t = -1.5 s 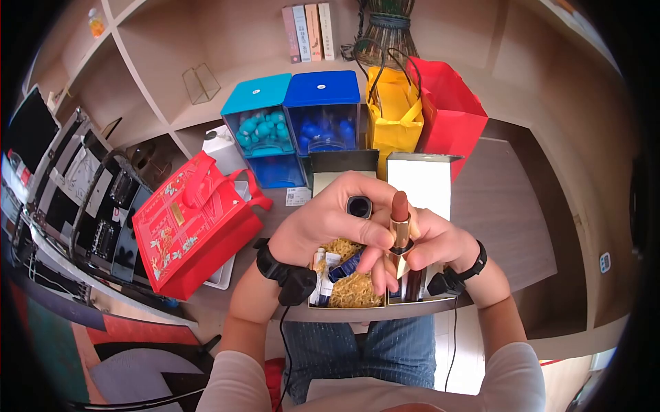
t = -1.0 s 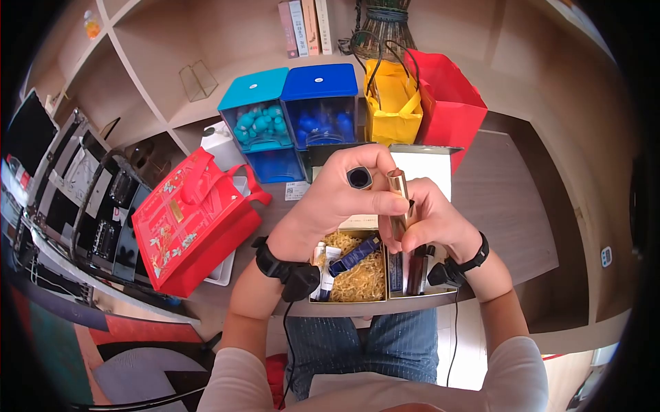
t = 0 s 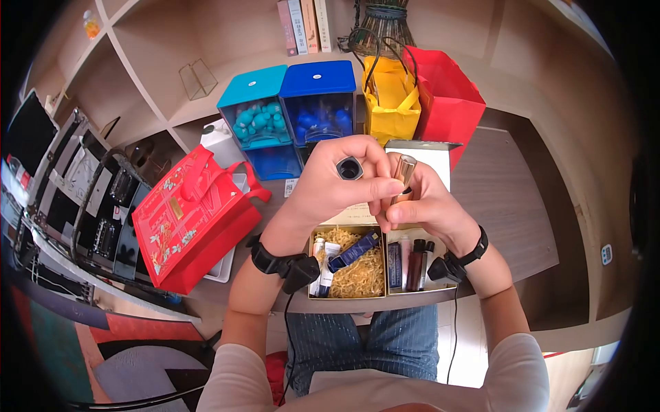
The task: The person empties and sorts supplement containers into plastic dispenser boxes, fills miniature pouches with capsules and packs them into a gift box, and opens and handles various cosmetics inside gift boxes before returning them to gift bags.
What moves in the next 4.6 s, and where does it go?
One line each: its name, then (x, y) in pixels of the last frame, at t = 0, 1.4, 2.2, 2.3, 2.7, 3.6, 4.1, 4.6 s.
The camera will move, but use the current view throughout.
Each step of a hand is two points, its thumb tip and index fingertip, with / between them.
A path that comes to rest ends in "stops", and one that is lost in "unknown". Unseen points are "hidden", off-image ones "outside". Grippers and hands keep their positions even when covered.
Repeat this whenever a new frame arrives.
gold lipstick tube: (401, 188) (403, 152) (404, 141) (405, 139) (417, 148) (405, 145) (400, 111) (418, 165)
gold lipstick cap: (350, 169) (370, 152) (372, 144) (373, 140) (402, 169) (380, 151) (396, 134) (390, 156)
left hand: (394, 189)/(381, 178) (383, 169)/(370, 136) (378, 155)/(367, 130) (375, 153)/(367, 125) (394, 190)/(393, 160) (364, 137)/(365, 128) (336, 109)/(370, 123) (386, 159)/(388, 141)
right hand: (388, 213)/(378, 184) (401, 162)/(411, 123) (411, 157)/(405, 114) (409, 157)/(408, 116) (428, 134)/(420, 125) (483, 126)/(403, 108) (450, 166)/(396, 149) (392, 175)/(376, 143)

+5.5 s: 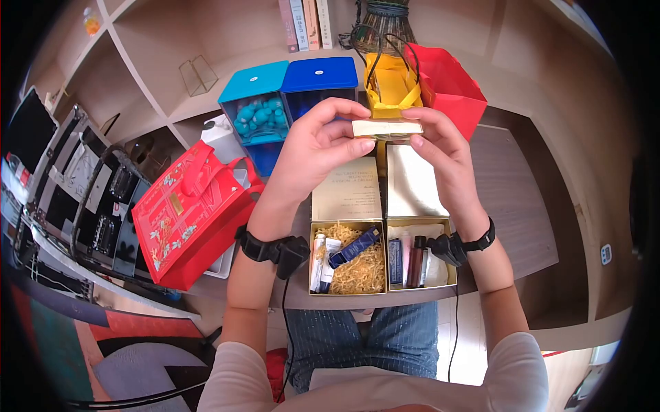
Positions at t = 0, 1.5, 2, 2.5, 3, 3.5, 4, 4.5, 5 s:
gold lipstick tube: (398, 129) (413, 127) (374, 148) (394, 148) (376, 161) (375, 121) (380, 136) (382, 137) (384, 104)
gold lipstick cap: (369, 129) (387, 139) (377, 143) (367, 146) (357, 151) (371, 109) (355, 138) (356, 147) (381, 121)
left hand: (370, 145)/(365, 112) (361, 132)/(371, 127) (376, 149)/(382, 117) (370, 165)/(360, 143) (352, 162)/(369, 138) (350, 135)/(358, 112) (338, 115)/(363, 120) (347, 159)/(365, 121) (356, 172)/(365, 100)
right hand: (414, 135)/(402, 115) (384, 194)/(371, 156) (373, 197)/(392, 184) (404, 157)/(410, 136) (489, 137)/(391, 105) (457, 188)/(384, 126) (382, 216)/(365, 168) (376, 202)/(363, 160) (378, 241)/(362, 146)

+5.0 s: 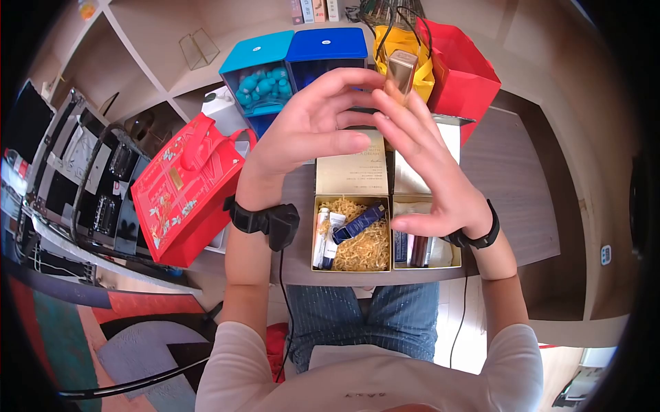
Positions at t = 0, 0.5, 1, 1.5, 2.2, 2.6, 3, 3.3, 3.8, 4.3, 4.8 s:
gold lipstick tube: (400, 74) (413, 111) (409, 92) (406, 85) (399, 92) (405, 99) (405, 96) (407, 95) (425, 104) (430, 113) (444, 123)
gold lipstick cap: (396, 93) (378, 110) (372, 92) (369, 93) (359, 87) (365, 95) (365, 89) (370, 89) (391, 99) (398, 113) (418, 141)
left hand: (368, 145)/(378, 70) (384, 140)/(379, 60) (360, 98)/(365, 82) (343, 80)/(359, 104) (325, 73)/(346, 88) (342, 87)/(346, 89) (352, 95)/(350, 72) (357, 105)/(351, 73) (374, 117)/(373, 87) (385, 133)/(378, 98) (411, 161)/(395, 141)
right hand: (387, 219)/(375, 117) (504, 169)/(418, 79) (513, 130)/(424, 65) (515, 130)/(418, 72) (503, 145)/(418, 78) (495, 142)/(423, 81) (490, 137)/(425, 83) (482, 132)/(431, 75) (445, 107)/(429, 91) (428, 122)/(433, 95) (437, 118)/(440, 91)

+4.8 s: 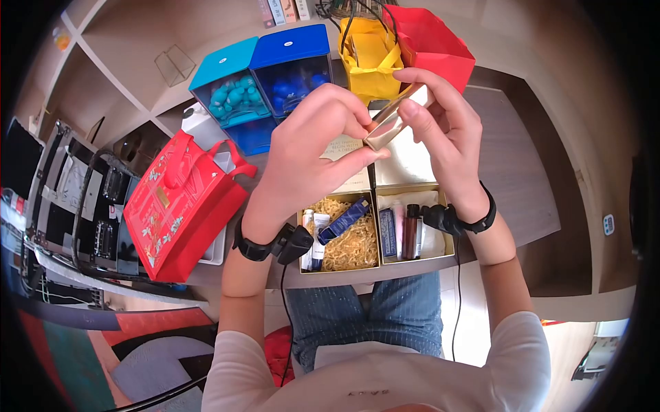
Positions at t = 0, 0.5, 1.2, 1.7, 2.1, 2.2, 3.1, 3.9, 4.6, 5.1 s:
gold lipstick tube: (407, 109) (406, 123) (400, 133) (398, 133) (400, 125) (397, 124) (381, 123) (378, 123) (390, 140) (401, 143)
gold lipstick cap: (382, 133) (394, 158) (389, 169) (390, 172) (395, 166) (390, 165) (380, 167) (375, 168) (388, 172) (398, 180)
left hand: (378, 154)/(354, 136) (395, 184)/(380, 153) (398, 191)/(388, 115) (404, 188)/(385, 111) (400, 174)/(378, 87) (400, 171)/(378, 84) (395, 183)/(347, 65) (397, 191)/(346, 64) (392, 171)/(405, 107) (405, 190)/(403, 100)
right hand: (398, 105)/(400, 76) (418, 91)/(395, 83) (390, 128)/(393, 99) (388, 147)/(388, 95) (391, 153)/(394, 60) (386, 147)/(403, 54) (391, 140)/(351, 126) (387, 144)/(343, 124) (374, 149)/(368, 120) (402, 104)/(380, 140)

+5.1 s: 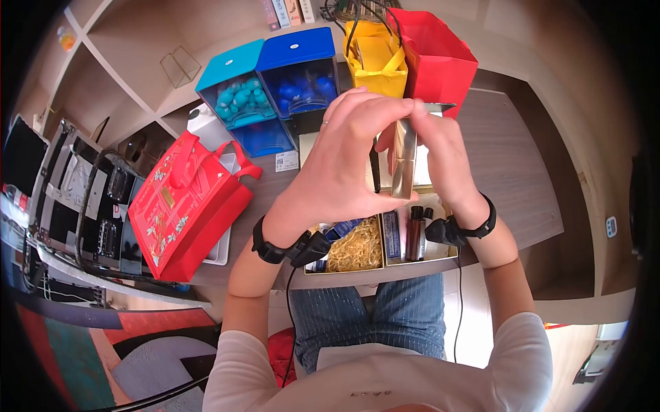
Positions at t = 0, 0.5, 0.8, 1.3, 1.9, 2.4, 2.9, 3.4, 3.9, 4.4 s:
gold lipstick tube: (405, 144) (396, 123) (396, 126) (405, 138) (392, 129) (399, 136) (397, 139) (396, 133) stops
gold lipstick cap: (402, 180) (391, 164) (393, 166) (397, 174) (395, 171) (401, 179) (393, 180) (396, 183) (384, 172) (392, 172)
left hand: (409, 191)/(408, 102) (408, 184)/(400, 85) (400, 179)/(408, 92) (402, 180)/(421, 108) (413, 194)/(386, 92) (416, 195)/(399, 104) (409, 200)/(398, 107) (410, 200)/(397, 104) (399, 211)/(391, 94) (401, 197)/(389, 96)
right hand: (407, 106)/(385, 141) (396, 128)/(374, 115) (391, 135)/(389, 131) (386, 137)/(394, 139) (388, 160)/(372, 137) (385, 150)/(382, 158) (395, 153)/(374, 156) (381, 155)/(374, 157) (402, 122)/(393, 173) (395, 126)/(396, 167)

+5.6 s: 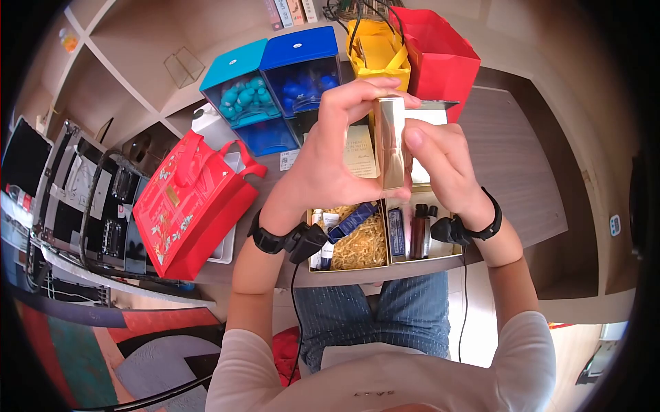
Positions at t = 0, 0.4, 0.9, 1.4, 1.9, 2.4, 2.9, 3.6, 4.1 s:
gold lipstick cap: (393, 171) (389, 157) (381, 160) (381, 157) (391, 171) (396, 170) (399, 166) (400, 174) (399, 173)
left hand: (411, 198)/(385, 89) (408, 178)/(377, 81) (405, 170)/(389, 80) (405, 163)/(384, 81) (416, 204)/(388, 87) (411, 183)/(399, 95) (412, 186)/(398, 88) (408, 178)/(403, 100) (406, 177)/(400, 99)
right hand: (404, 131)/(400, 163) (386, 162)/(395, 160) (379, 169)/(390, 155) (378, 168)/(390, 153) (392, 159)/(373, 130) (393, 138)/(390, 141) (399, 130)/(390, 128) (384, 156)/(378, 133) (391, 149)/(372, 134)

